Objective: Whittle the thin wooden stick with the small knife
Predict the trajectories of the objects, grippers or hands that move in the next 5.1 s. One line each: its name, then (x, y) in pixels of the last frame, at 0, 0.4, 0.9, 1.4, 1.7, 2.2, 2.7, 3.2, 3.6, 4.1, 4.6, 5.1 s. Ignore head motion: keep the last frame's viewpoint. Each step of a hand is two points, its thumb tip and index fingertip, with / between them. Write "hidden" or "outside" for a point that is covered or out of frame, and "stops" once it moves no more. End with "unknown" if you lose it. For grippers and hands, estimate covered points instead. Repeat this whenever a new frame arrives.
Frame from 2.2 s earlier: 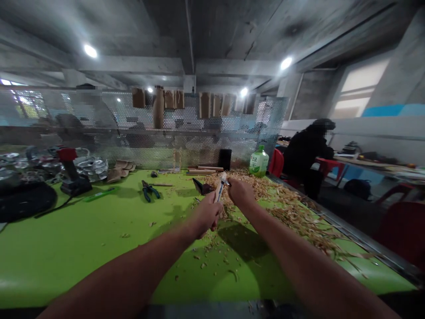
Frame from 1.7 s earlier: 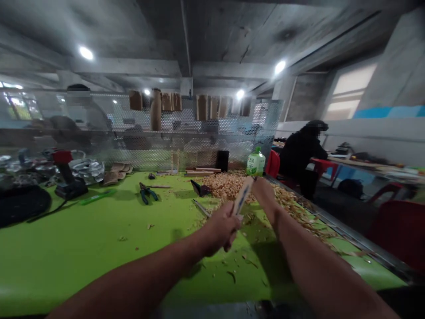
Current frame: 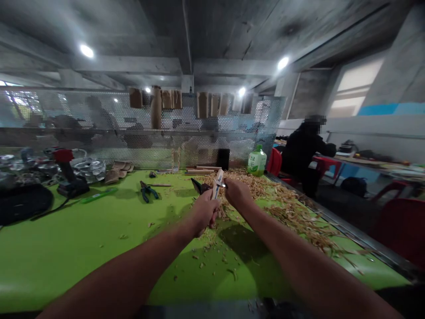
thin wooden stick with blue marking: (215, 192) (235, 204) (223, 193) (203, 172) (193, 176) (204, 179) (211, 182) (209, 183) (210, 184) (215, 190) (244, 211) (224, 202)
small orange utility knife: (224, 186) (231, 188) (240, 190) (235, 184) (221, 195) (224, 187) (217, 192) (215, 193) (216, 192) (225, 185) (232, 184) (240, 184)
left hand: (221, 204)/(220, 202) (238, 214)/(238, 211) (222, 200)/(220, 206) (189, 167)/(193, 166) (208, 183)/(207, 185) (211, 190)/(207, 188) (216, 196)/(213, 193) (214, 196)/(212, 192) (216, 198)/(216, 191) (220, 203)/(220, 194) (237, 222)/(237, 215) (228, 213)/(228, 208)
right hand: (226, 186)/(224, 187) (246, 182)/(246, 184) (238, 168)/(231, 170) (225, 177)/(229, 180) (208, 187)/(213, 194) (219, 185)/(216, 188) (217, 192)/(214, 193) (217, 194)/(214, 194) (220, 191)/(218, 192) (228, 184)/(226, 186) unknown

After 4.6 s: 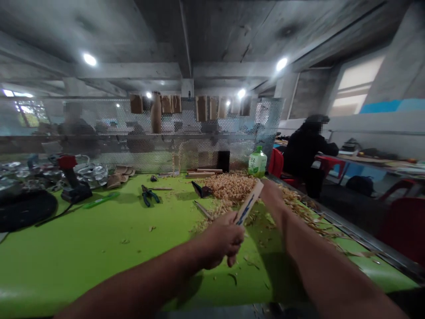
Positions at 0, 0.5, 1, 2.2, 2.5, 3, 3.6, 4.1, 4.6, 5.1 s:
thin wooden stick with blue marking: (244, 213) (224, 204) (210, 202) (232, 210) (207, 198) (208, 196) (230, 208) (210, 197) stops
small orange utility knife: (232, 186) (240, 185) hidden hidden (230, 184) (219, 190) (249, 179) (220, 189) (227, 184) (232, 184)
left hand: (236, 224)/(237, 216) (228, 215)/(227, 209) (219, 203)/(216, 196) (233, 216)/(234, 208) (216, 200)/(214, 195) (217, 200)/(212, 195) (238, 220)/(237, 210) (218, 201)/(214, 195) (224, 208)/(222, 200) (220, 204)/(219, 197)

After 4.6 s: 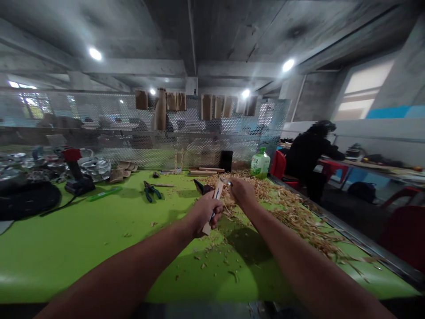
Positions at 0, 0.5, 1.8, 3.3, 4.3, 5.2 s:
thin wooden stick with blue marking: (214, 202) (215, 199) (216, 199) (196, 190) (218, 187) (211, 184)
small orange utility knife: (230, 184) (235, 185) (242, 181) (230, 188) (242, 192) (216, 193)
left hand: (228, 208)/(226, 201) (224, 205)/(223, 198) (225, 203)/(225, 197) (197, 176)/(198, 182) (209, 182)/(214, 187) (214, 199)/(211, 196)
right hand: (235, 184)/(232, 186) (235, 184)/(232, 182) (240, 182)/(238, 181) (219, 184)/(220, 191) (237, 175)/(241, 179) (221, 194)/(217, 196)

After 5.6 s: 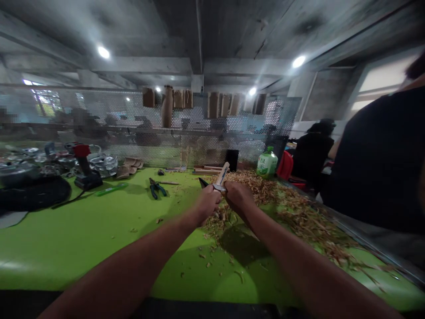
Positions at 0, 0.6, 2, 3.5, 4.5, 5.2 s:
thin wooden stick with blue marking: (219, 183) (220, 185) (253, 208) (218, 188) (220, 189) (228, 195)
small orange utility knife: (224, 191) (234, 187) hidden (225, 190) (229, 188) (256, 179)
left hand: (223, 197)/(221, 194) (224, 198)/(221, 195) (250, 226)/(253, 214) (225, 200)/(221, 195) (228, 200)/(224, 195) (237, 207)/(237, 200)
right hand: (229, 188)/(227, 190) (231, 187)/(228, 183) (252, 184)/(251, 186) (228, 189)/(226, 192) (230, 188)/(228, 187) (253, 179)/(252, 180)

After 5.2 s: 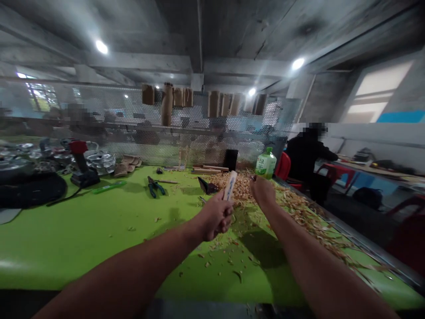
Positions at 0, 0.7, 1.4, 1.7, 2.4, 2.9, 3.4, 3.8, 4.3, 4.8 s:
thin wooden stick with blue marking: (227, 195) (221, 193) (233, 195) (222, 193) (208, 178) (201, 178) (213, 180) (215, 182) (223, 189) (235, 192)
small orange utility knife: (254, 179) (229, 186) (256, 180) (246, 191) (241, 186) (235, 190) (224, 189) (224, 189) (234, 182) (266, 180)
left hand: (236, 207)/(236, 200) (230, 204)/(228, 199) (239, 211)/(240, 204) (226, 201)/(228, 198) (218, 184)/(215, 179) (206, 182)/(205, 182) (220, 192)/(215, 188) (221, 195)/(218, 191) (229, 202)/(227, 194) (238, 206)/(237, 203)
right hand: (252, 179)/(251, 180) (232, 187)/(230, 189) (252, 180)/(251, 183) (243, 170)/(236, 175) (228, 178)/(232, 183) (224, 187)/(227, 192) (223, 190)/(222, 192) (227, 189)/(224, 189) (239, 182)/(235, 183) (262, 180)/(261, 181)

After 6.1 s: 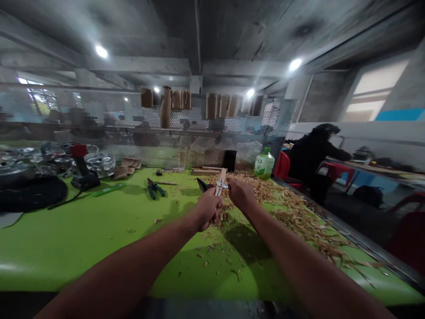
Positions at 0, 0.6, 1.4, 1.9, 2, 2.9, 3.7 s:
thin wooden stick with blue marking: (218, 191) (217, 187) (244, 203) (219, 188) (221, 188) (222, 196) (217, 189)
small orange utility knife: (228, 187) (236, 181) (231, 183) (229, 184) (230, 184) (234, 186) (224, 187)
left hand: (224, 202)/(225, 193) (223, 197)/(221, 193) (246, 217)/(247, 209) (225, 195)/(227, 191) (225, 197)/(227, 192) (229, 204)/(227, 198) (222, 198)/(218, 194)
right hand: (228, 186)/(226, 184) (235, 183)/(232, 177) (259, 181)/(257, 182) (232, 187)/(228, 182) (232, 186)/(228, 181) (231, 187)/(227, 186) (225, 187)/(223, 184)

